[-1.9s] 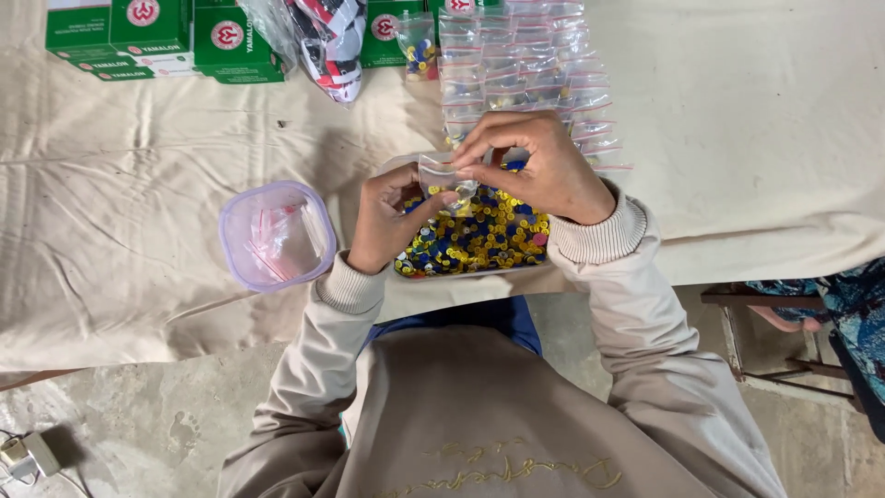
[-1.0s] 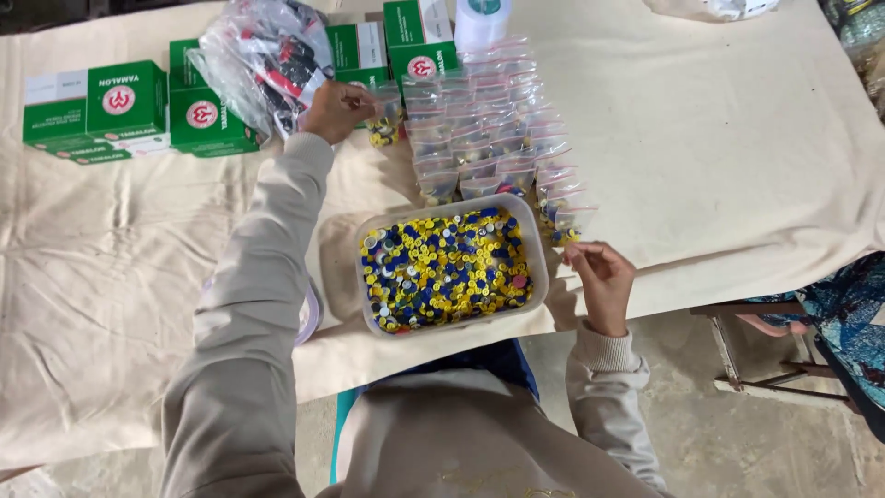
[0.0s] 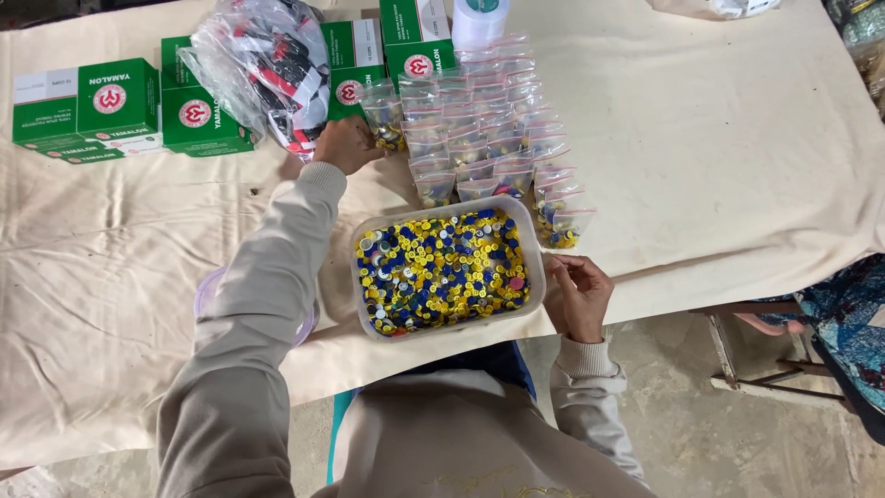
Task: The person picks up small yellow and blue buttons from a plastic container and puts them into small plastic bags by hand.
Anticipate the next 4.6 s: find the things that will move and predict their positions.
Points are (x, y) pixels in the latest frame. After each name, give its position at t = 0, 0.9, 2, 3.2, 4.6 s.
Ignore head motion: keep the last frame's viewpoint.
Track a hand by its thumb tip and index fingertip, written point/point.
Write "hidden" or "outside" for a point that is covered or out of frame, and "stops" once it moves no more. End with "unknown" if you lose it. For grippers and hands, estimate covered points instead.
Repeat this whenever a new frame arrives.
small clear zip bag: (555, 295) (556, 296) (553, 302) (396, 277) (403, 285)
left hand: (388, 155)/(370, 145) (255, 194)/(234, 198) (224, 326)/(223, 325) (252, 322)/(230, 322) (420, 302)/(409, 302)
right hand: (549, 261)/(553, 256) (552, 264)/(551, 257) (554, 266)/(556, 262) (426, 293)/(425, 290) (425, 290)/(429, 293)

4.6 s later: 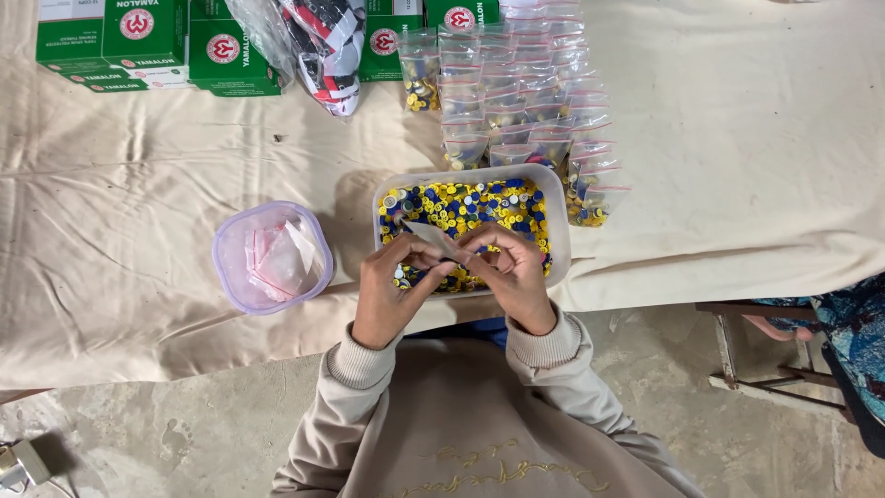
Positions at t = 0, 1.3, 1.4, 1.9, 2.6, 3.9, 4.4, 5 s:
small clear zip bag: (434, 241) (436, 256) (437, 262) (448, 256) (404, 234) (441, 247) (411, 237) (403, 231)
left hand: (450, 259)/(439, 258) (412, 263)/(374, 232) (410, 264)/(387, 233) (456, 259)/(451, 243) (422, 243)/(393, 205) (455, 255)/(445, 222) (426, 244)/(408, 208) (419, 240)/(391, 206)
right hand: (455, 249)/(459, 252) (454, 267)/(454, 252) (453, 271)/(456, 253) (449, 260)/(454, 251) (416, 280)/(418, 275) (449, 243)/(451, 238) (451, 226)/(445, 217) (409, 283)/(422, 277)

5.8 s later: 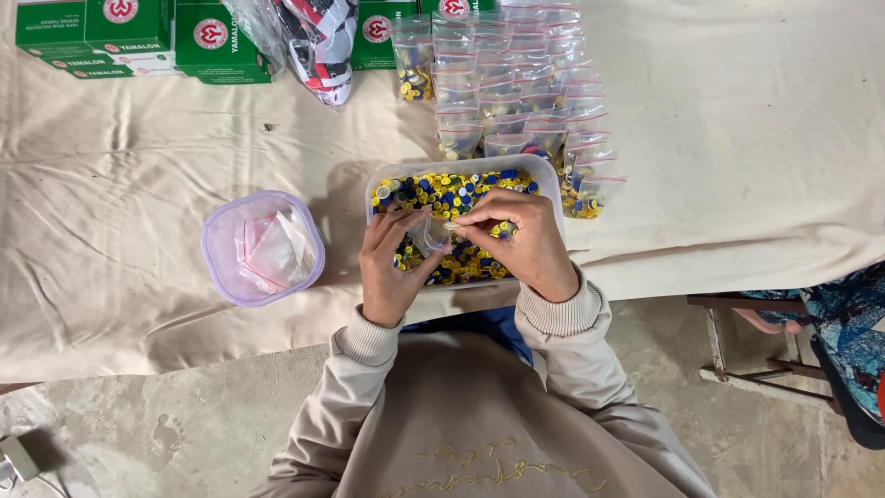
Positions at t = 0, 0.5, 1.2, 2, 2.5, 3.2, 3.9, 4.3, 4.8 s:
small clear zip bag: (433, 235) (433, 234) (429, 235) (398, 224) (406, 230) (427, 236) (411, 232) (423, 237) (427, 243)
left hand: (443, 243)/(428, 212) (445, 240)/(434, 207) (444, 241)/(435, 207) (410, 230)/(391, 199) (428, 239)/(404, 203) (436, 247)/(427, 210) (426, 236)/(409, 205) (437, 243)/(418, 203) (450, 264)/(436, 208)
right hand: (460, 228)/(455, 219) (457, 228)/(450, 218) (442, 228)/(434, 224) (418, 262)/(421, 242) (433, 250)/(431, 247) (439, 231)/(436, 217) (440, 236)/(436, 232) (427, 251)/(433, 246) (433, 254)/(438, 250)

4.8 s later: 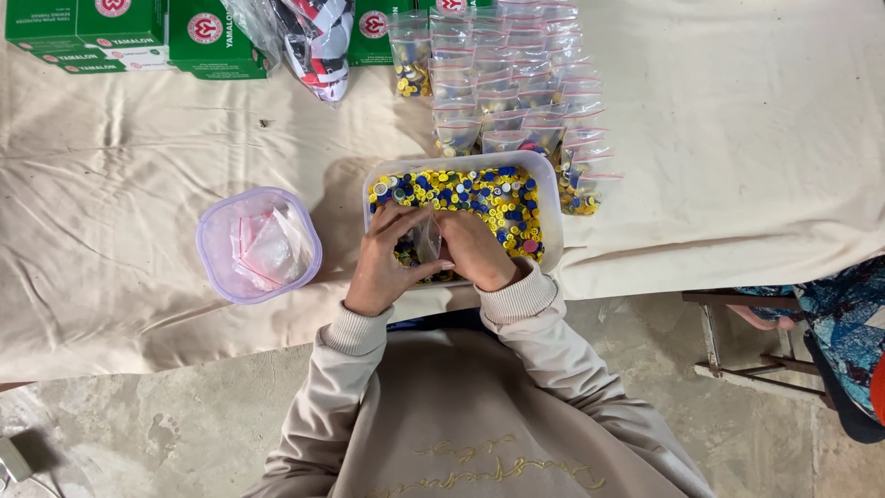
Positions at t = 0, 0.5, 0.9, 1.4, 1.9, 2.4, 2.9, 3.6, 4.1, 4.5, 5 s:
left hand: (447, 261)/(434, 204) (455, 255)/(430, 211) (450, 251)/(427, 216) (448, 248)/(427, 216) (443, 245)/(425, 217) (437, 241)/(425, 216) (430, 233)/(408, 196) (439, 239)/(415, 202) (434, 238)/(425, 207) (427, 236)/(422, 210) (445, 249)/(425, 209)
right hand: (430, 251)/(435, 246) (454, 221)/(451, 207) (437, 229)/(434, 215) (435, 232)/(432, 220) (423, 243)/(421, 222) (431, 242)/(437, 240) (440, 216)/(439, 211) (441, 258)/(448, 255) (429, 234)/(429, 223) (429, 233)/(425, 229) (440, 227)/(433, 226)

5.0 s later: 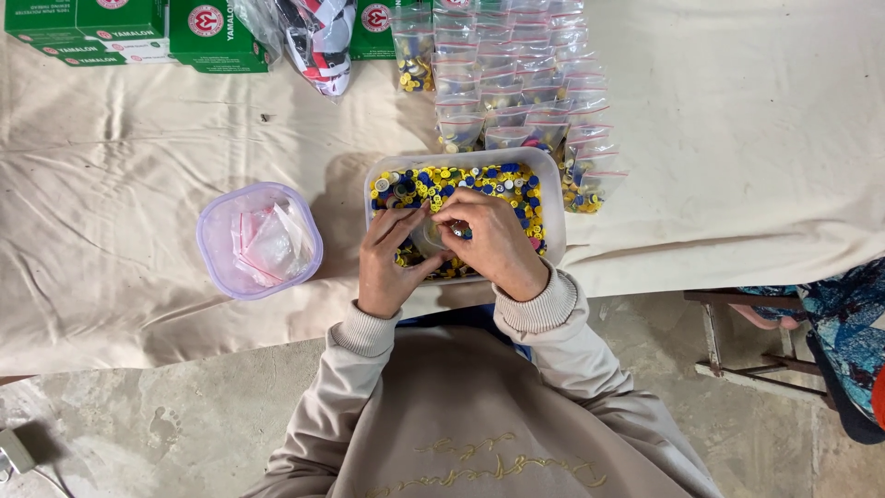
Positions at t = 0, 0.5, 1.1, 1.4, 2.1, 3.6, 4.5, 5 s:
left hand: (447, 246)/(427, 205) (440, 240)/(414, 202) (447, 247)/(421, 203) (456, 251)/(433, 208) (452, 248)/(429, 207) (462, 252)/(444, 212) stops
right hand: (442, 224)/(436, 223) (464, 263)/(474, 251) (466, 235)/(463, 224) (440, 228)/(439, 210) (436, 239)/(436, 213) (453, 236)/(450, 217) stops

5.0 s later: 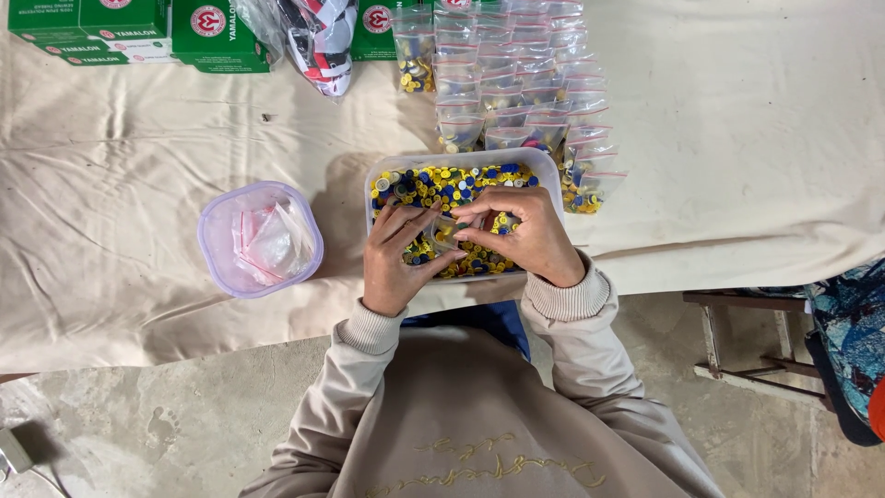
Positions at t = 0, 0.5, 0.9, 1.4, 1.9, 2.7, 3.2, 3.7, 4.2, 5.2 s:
right hand: (458, 233)/(454, 213) (460, 211)/(457, 197) (446, 259)/(448, 243) (454, 248)/(452, 246) (455, 229)/(455, 222) (447, 233)/(450, 216) (482, 238)/(488, 222) (482, 241)/(476, 239) (455, 229)/(455, 216) (453, 226)/(448, 213)

